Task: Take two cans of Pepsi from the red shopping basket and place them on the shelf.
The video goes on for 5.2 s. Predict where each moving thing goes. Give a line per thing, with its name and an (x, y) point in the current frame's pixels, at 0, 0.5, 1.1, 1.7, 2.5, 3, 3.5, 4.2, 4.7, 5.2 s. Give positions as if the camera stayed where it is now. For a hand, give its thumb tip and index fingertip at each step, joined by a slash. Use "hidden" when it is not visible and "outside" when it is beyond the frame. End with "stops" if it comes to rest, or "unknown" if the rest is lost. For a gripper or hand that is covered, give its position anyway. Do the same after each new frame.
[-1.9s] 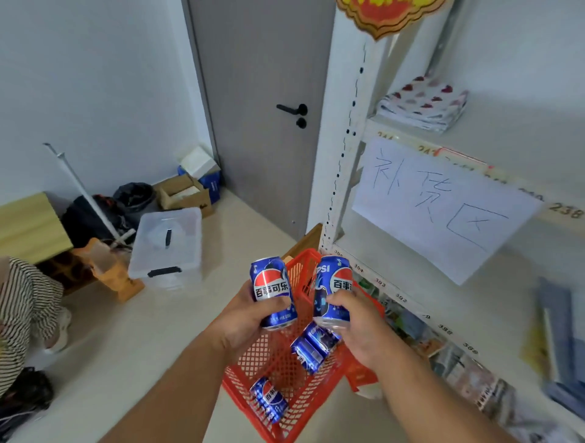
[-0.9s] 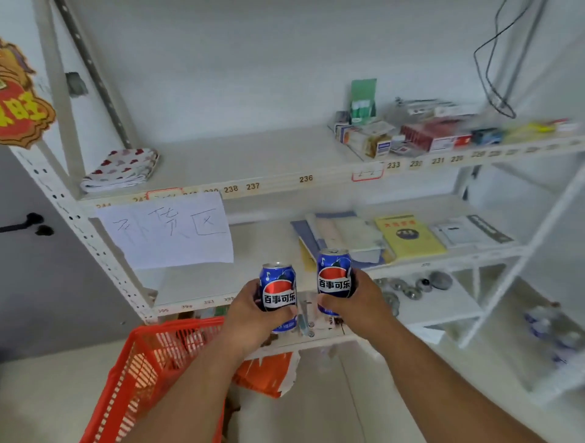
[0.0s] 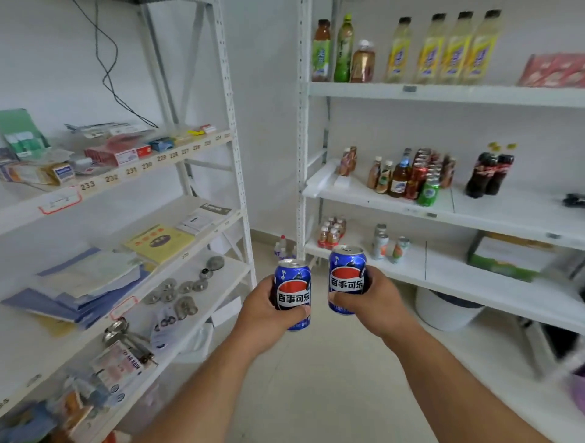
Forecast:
blue Pepsi can: (292, 293) (481, 297) (532, 261) (540, 234) (576, 215) (548, 203) (546, 204) (542, 204) (543, 203) (536, 198)
blue Pepsi can: (346, 279) (558, 306) outside outside outside outside (580, 206) (569, 206) (567, 208) (560, 204)
left hand: (307, 313)/(295, 283) (495, 321)/(476, 288) (543, 284)/(527, 256) (549, 252)/(537, 231) (583, 230)/(565, 214) (553, 217)/(540, 202) (551, 218)/(538, 203) (549, 218)/(533, 201) (548, 216)/(538, 202) (542, 210)/(528, 199)
right hand: (331, 301)/(342, 277) (529, 323)/(543, 299) (577, 290)/outside (574, 254)/outside outside (577, 220)/outside (566, 215)/(576, 208) (559, 216)/(569, 210) (556, 217)/(564, 217) (548, 211)/(555, 213)

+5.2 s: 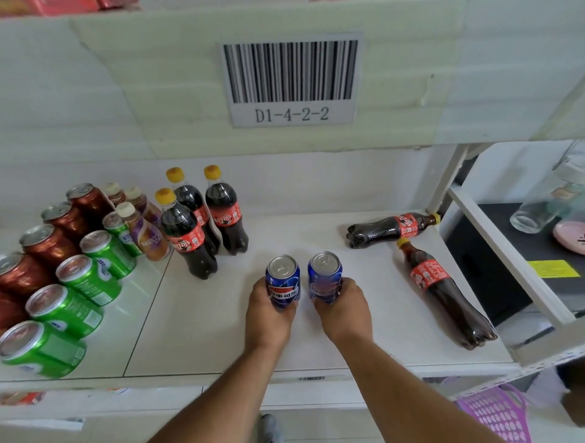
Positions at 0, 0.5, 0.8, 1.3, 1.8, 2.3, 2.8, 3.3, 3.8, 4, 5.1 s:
blue Pepsi can: (282, 280) (281, 244) (282, 235) (282, 236) (282, 236) (282, 236) hidden hidden hidden hidden hidden
blue Pepsi can: (324, 277) (317, 241) (316, 231) (316, 233) (316, 233) (316, 233) hidden hidden hidden hidden hidden
left hand: (298, 299)/(277, 275) (296, 259)/(276, 243) (297, 253)/(277, 237) (284, 276)/(259, 253) (255, 320)/(234, 285) outside outside unknown
right hand: (312, 293)/(326, 289) (306, 257)/(318, 259) (307, 247)/(318, 251) (315, 271)/(333, 257) (269, 305)/(286, 270) outside/(93, 413) outside unknown

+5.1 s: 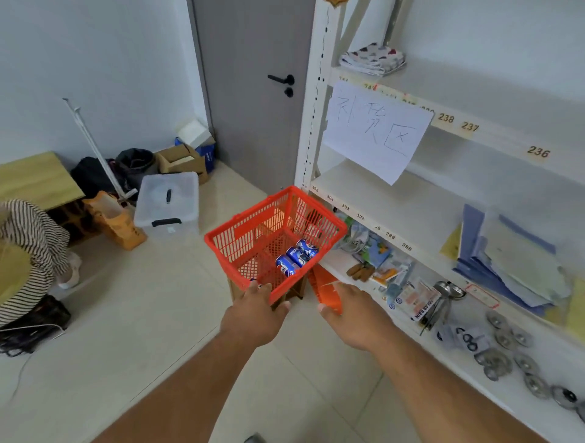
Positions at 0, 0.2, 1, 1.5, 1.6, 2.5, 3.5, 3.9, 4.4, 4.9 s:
blue Pepsi can: (287, 266) (287, 266) (287, 266) (287, 266) (287, 266) (282, 266) (276, 264) (269, 234) (279, 197) (353, 198)
blue Pepsi can: (298, 257) (298, 257) (298, 257) (298, 257) (298, 257) (295, 259) (290, 258) (289, 229) (310, 202) (391, 213)
left hand: (289, 299)/(272, 286) (286, 277)/(271, 271) (285, 246)/(272, 248) (285, 253)/(273, 260) (287, 254)/(273, 262) (294, 262)/(286, 276) (289, 261)/(274, 271) (282, 237)/(266, 239) (292, 203)/(278, 198) (364, 215)/(353, 199)
right hand: (320, 302)/(334, 284) (313, 281)/(325, 268) (308, 234)/(311, 233) (303, 236)/(304, 236) (302, 238)/(303, 238) (301, 254)/(301, 257) (286, 262)/(290, 263) (282, 233)/(290, 236) (297, 208)/(307, 204) (373, 216)/(390, 212)

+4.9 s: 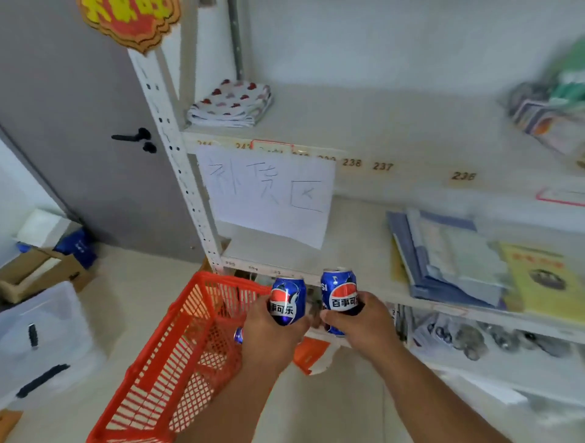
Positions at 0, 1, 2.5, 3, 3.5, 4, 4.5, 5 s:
blue Pepsi can: (286, 302) outside hidden hidden hidden hidden hidden hidden
blue Pepsi can: (340, 300) outside hidden hidden hidden hidden hidden hidden
left hand: (310, 321)/(287, 303) outside unknown
right hand: (321, 317)/(339, 300) outside unknown

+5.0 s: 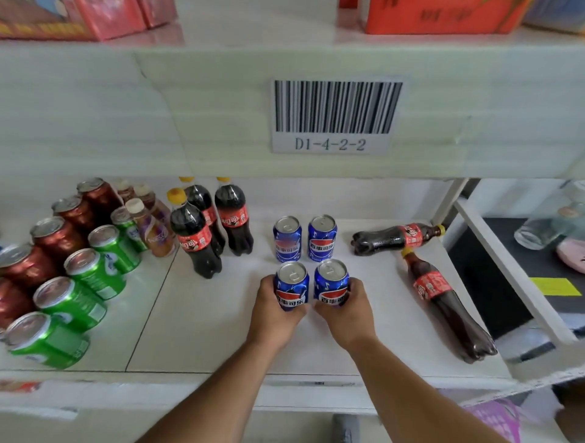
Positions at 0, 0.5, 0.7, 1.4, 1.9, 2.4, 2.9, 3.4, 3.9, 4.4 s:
blue Pepsi can: (292, 286) (292, 293) (292, 292) (290, 261) (291, 262) (291, 262) (291, 262) hidden hidden hidden
blue Pepsi can: (332, 283) (331, 291) (330, 291) (322, 260) (322, 262) (322, 262) (322, 262) hidden hidden hidden
left hand: (311, 306)/(285, 277) (299, 319)/(283, 290) (297, 316)/(282, 294) (297, 280)/(282, 262) (279, 291)/(259, 268) (230, 351)/(200, 310) outside unknown
right hand: (314, 306)/(336, 282) (326, 317)/(337, 298) (329, 312)/(339, 295) (318, 279)/(328, 271) (319, 294)/(336, 277) (254, 346)/(272, 303) outside unknown

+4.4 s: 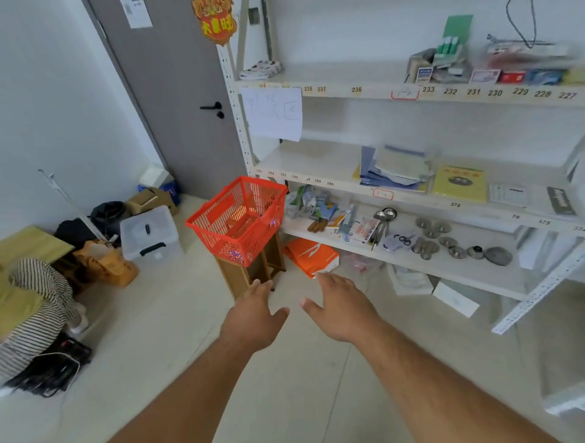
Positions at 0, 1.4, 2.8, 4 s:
blue Pepsi can: hidden hidden (236, 251) (234, 207)
blue Pepsi can: hidden (252, 177) (262, 213) (248, 198)
left hand: (289, 304)/(269, 280) (241, 195)/(230, 194) (246, 246)/(239, 255) (236, 202)/(234, 207)
right hand: (303, 296)/(319, 270) (250, 188)/(257, 185) (267, 217)/(270, 213) (247, 205)/(251, 204)

